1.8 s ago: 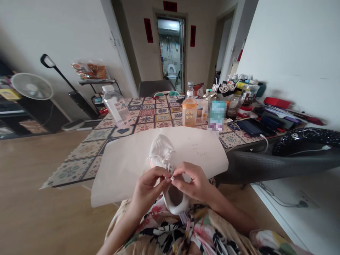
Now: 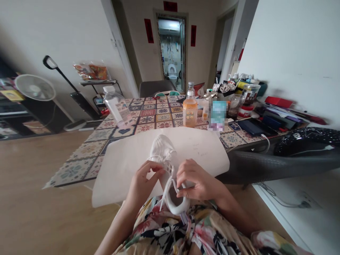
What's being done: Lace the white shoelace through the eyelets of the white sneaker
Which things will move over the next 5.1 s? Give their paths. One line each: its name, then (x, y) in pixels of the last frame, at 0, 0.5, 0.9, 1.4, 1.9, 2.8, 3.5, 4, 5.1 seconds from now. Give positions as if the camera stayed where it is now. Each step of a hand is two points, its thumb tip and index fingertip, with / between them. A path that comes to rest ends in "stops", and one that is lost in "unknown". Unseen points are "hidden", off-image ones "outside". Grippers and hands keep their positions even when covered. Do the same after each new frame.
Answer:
white shoelace: (171, 177) (168, 176) (171, 181) (173, 185) (175, 186) (176, 188) (172, 178) (171, 178) (168, 193)
left hand: (161, 171)/(162, 173) (167, 194)/(169, 186) (168, 186)/(168, 190) (169, 184)/(172, 180) (169, 185)/(170, 186) (163, 190)/(161, 196) (89, 203)/(103, 211) (93, 218)/(103, 214) (167, 200)/(168, 203)
right hand: (174, 198)/(179, 191) (172, 184)/(171, 180) (176, 184)/(174, 191) (179, 182)/(176, 183) (178, 183)/(177, 184) (182, 194)/(185, 190) (202, 147)/(203, 165) (208, 140)/(209, 156) (177, 200)/(172, 196)

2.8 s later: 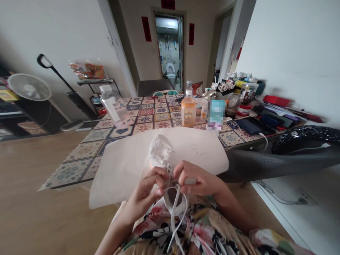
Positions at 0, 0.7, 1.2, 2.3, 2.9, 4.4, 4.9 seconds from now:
white shoelace: (175, 188) (170, 179) (170, 178) (167, 193) (171, 188) (170, 176) (169, 177)
left hand: (162, 191)/(160, 196) (86, 205)/(100, 213) (89, 220)/(101, 216) (165, 200)/(167, 203) (170, 194)/(169, 201) (149, 175)/(145, 178) (139, 170)/(144, 158)
right hand: (181, 194)/(183, 190) (201, 147)/(202, 164) (207, 139)/(207, 155) (176, 200)/(171, 196) (177, 195)/(173, 196) (189, 177)/(189, 178) (201, 173)/(201, 177)

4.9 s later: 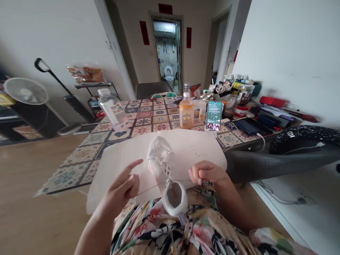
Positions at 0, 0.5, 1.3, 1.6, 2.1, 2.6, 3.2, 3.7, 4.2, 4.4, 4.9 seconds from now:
white shoelace: (168, 178) (168, 178) (167, 176) (169, 179) (169, 177) (169, 173) (169, 175) (169, 178) (175, 183) (172, 182) (165, 190)
left hand: (138, 172)/(143, 161) (155, 190)/(151, 198) (160, 177)/(161, 182) (168, 184)/(167, 185) (171, 180)/(169, 183) (170, 181)/(173, 179) (168, 177)/(168, 184) (160, 172)/(160, 171) (168, 184)/(168, 183) (169, 187)/(171, 186) (150, 207)/(155, 213)
right hand: (199, 174)/(200, 179) (179, 178)/(185, 181) (177, 177)/(178, 178) (172, 178)/(169, 180) (174, 179)/(173, 182) (173, 180)/(170, 180) (170, 184)/(169, 187) (172, 192)/(175, 189) unknown

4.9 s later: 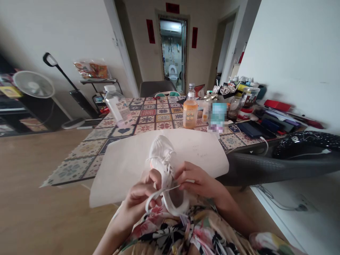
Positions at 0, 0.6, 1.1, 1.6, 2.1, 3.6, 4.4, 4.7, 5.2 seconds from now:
white shoelace: (167, 188) (170, 179) (173, 193) (173, 183) (172, 185) (169, 175) (170, 174) (169, 174) (170, 178)
left hand: (153, 204)/(157, 210) (157, 203)/(161, 191) (173, 195)/(167, 200) (172, 192)/(170, 198) (167, 188)/(168, 191) (158, 181)/(157, 187) (158, 184)/(160, 187) (159, 177)/(160, 182) (171, 183)/(169, 174)
right hand: (179, 189)/(179, 191) (199, 165)/(199, 171) (176, 197)/(170, 198) (177, 185)/(177, 188) (173, 189)/(171, 189) (179, 176)/(189, 181) (187, 182)/(185, 183) (181, 176)/(178, 177) (171, 181)/(170, 182)

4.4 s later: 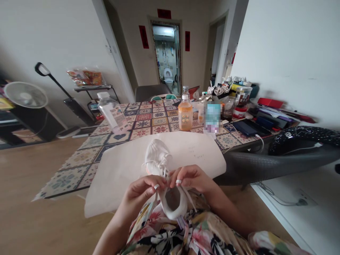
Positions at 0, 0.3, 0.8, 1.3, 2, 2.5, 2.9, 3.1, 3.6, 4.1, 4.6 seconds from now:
white shoelace: (166, 178) (166, 178) (167, 182) (169, 180) (167, 182) (167, 181) (168, 181) (167, 183) (167, 182) (167, 183) (168, 185)
left hand: (154, 190)/(156, 192) (156, 182)/(157, 187) (167, 187)/(166, 178) (166, 185)/(165, 188) (165, 183)/(166, 184) (165, 181)/(164, 188) (166, 180)/(164, 188) (164, 179)/(164, 188) (165, 180)/(164, 189) (158, 172)/(158, 180) (166, 190)/(164, 185)
right hand: (183, 185)/(181, 187) (177, 180)/(175, 181) (168, 185)/(167, 187) (171, 179)/(170, 177) (167, 188)/(166, 184) (164, 189)/(167, 186) (164, 193)/(168, 186) (168, 196)/(167, 186) (166, 187)/(167, 185) (168, 212)/(176, 205) (172, 190)/(176, 189)

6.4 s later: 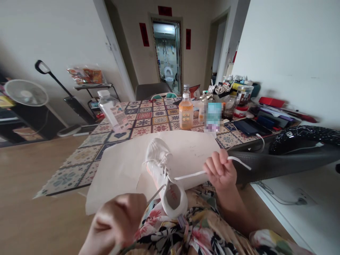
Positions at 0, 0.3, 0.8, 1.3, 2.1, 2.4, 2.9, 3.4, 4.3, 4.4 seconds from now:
white shoelace: (168, 180) (167, 200) (175, 192) (167, 196) (168, 182) (168, 179) stops
left hand: (129, 225)/(129, 239) (168, 204)/(168, 199) (171, 202)/(169, 211) (164, 196)/(165, 203) (127, 173)/(124, 173) (142, 179)/(145, 174) (154, 188)/(152, 196) (150, 191)/(150, 199) (168, 183)/(166, 180) (169, 183)/(165, 176)
right hand: (227, 161)/(220, 168) (168, 204)/(170, 205) (178, 189)/(181, 197) (169, 201)/(168, 202) (209, 155)/(208, 161) (193, 164)/(197, 173) (182, 180)/(181, 181) (191, 190)/(191, 187) (170, 181)/(168, 183) (170, 181)/(169, 183)

